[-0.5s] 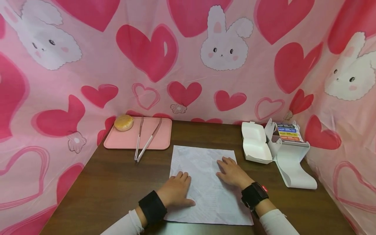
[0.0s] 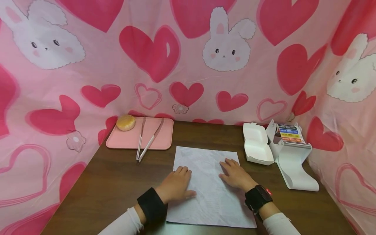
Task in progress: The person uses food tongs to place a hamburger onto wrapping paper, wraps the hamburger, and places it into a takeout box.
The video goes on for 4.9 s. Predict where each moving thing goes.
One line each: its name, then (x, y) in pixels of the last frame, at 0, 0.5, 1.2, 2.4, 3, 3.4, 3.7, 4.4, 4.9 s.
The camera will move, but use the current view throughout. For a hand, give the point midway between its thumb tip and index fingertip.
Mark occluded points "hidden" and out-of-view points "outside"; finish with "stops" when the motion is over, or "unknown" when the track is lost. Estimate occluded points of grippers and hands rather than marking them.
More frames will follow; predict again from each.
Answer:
pink tray: (140, 133) (140, 133) (143, 133) (156, 135) (160, 135) stops
metal tongs with white handles: (147, 140) (147, 140) (147, 140) (147, 140) (147, 140) (147, 140) (147, 140) (161, 142) (163, 142)
left hand: (190, 184) (165, 152) (167, 148) (179, 151) (183, 152) (179, 151) (173, 146) (164, 143) (164, 144)
right hand: (218, 171) (220, 172) (221, 174) (225, 179) unknown

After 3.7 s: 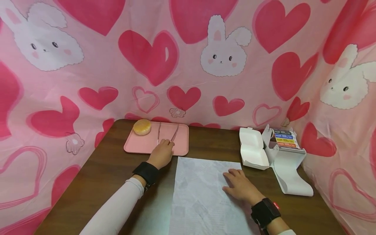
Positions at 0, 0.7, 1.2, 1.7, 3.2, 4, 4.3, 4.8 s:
metal tongs with white handles: (164, 140) (163, 144) (164, 144) (164, 144) (197, 145) (217, 148) (221, 149) (228, 149)
left hand: (170, 149) (160, 146) (161, 147) (159, 146) (191, 152) (211, 154) (207, 153) (190, 178)
right hand: (222, 184) (222, 185) (222, 185) (222, 184) (217, 154) (217, 145) (222, 145) (227, 146)

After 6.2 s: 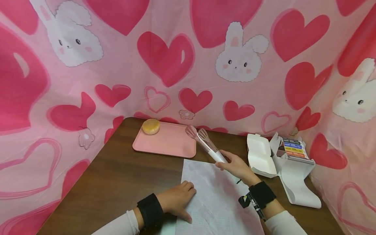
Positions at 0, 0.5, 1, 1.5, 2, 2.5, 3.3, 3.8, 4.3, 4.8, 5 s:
metal tongs with white handles: (212, 151) (194, 144) (180, 137) (172, 135) (170, 136) (170, 135) (186, 139) (211, 154) (230, 176) (248, 199) (251, 205)
hamburger: (150, 127) (150, 127) (150, 127) (150, 127) (151, 127) (152, 126) (166, 128) (185, 136) (201, 154) (216, 173) (219, 179)
right hand: (215, 158) (200, 153) (187, 140) (177, 139) (174, 139) (173, 139) (193, 144) (220, 160) (241, 185) (261, 214) (266, 222)

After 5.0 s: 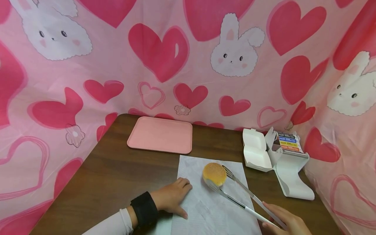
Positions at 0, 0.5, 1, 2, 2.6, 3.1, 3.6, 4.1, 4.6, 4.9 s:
metal tongs with white handles: (246, 200) (246, 209) (247, 212) (245, 207) (236, 205) (210, 190) (175, 166) (167, 146) (165, 142) (164, 141)
hamburger: (214, 175) (213, 184) (213, 186) stops
right hand: (261, 216) (260, 225) (262, 230) (259, 226) (249, 221) (220, 204) (182, 176) (168, 151) stops

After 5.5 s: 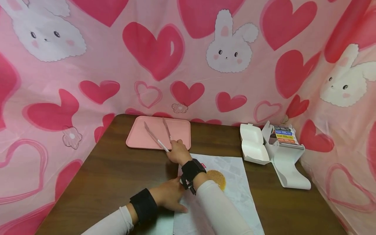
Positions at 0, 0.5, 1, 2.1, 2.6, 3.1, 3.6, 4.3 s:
white wrapping paper: (217, 194) (217, 194) (217, 194) (217, 194) (217, 194) (217, 194) (216, 192) (215, 186)
right hand: (166, 149) (167, 147) (167, 156) (217, 206) (235, 197) (234, 195) (232, 193) (230, 180)

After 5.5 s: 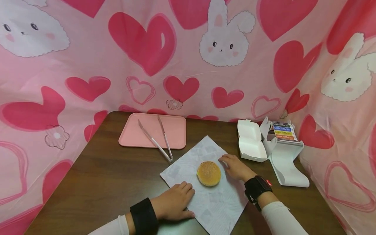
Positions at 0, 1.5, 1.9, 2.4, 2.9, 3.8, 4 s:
white wrapping paper: (210, 183) (211, 181) (211, 181) (213, 182) (216, 189) stops
left hand: (192, 207) (201, 140) (203, 139) (209, 145) (210, 175) (209, 183) (211, 179)
right hand: (221, 166) (233, 182) stops

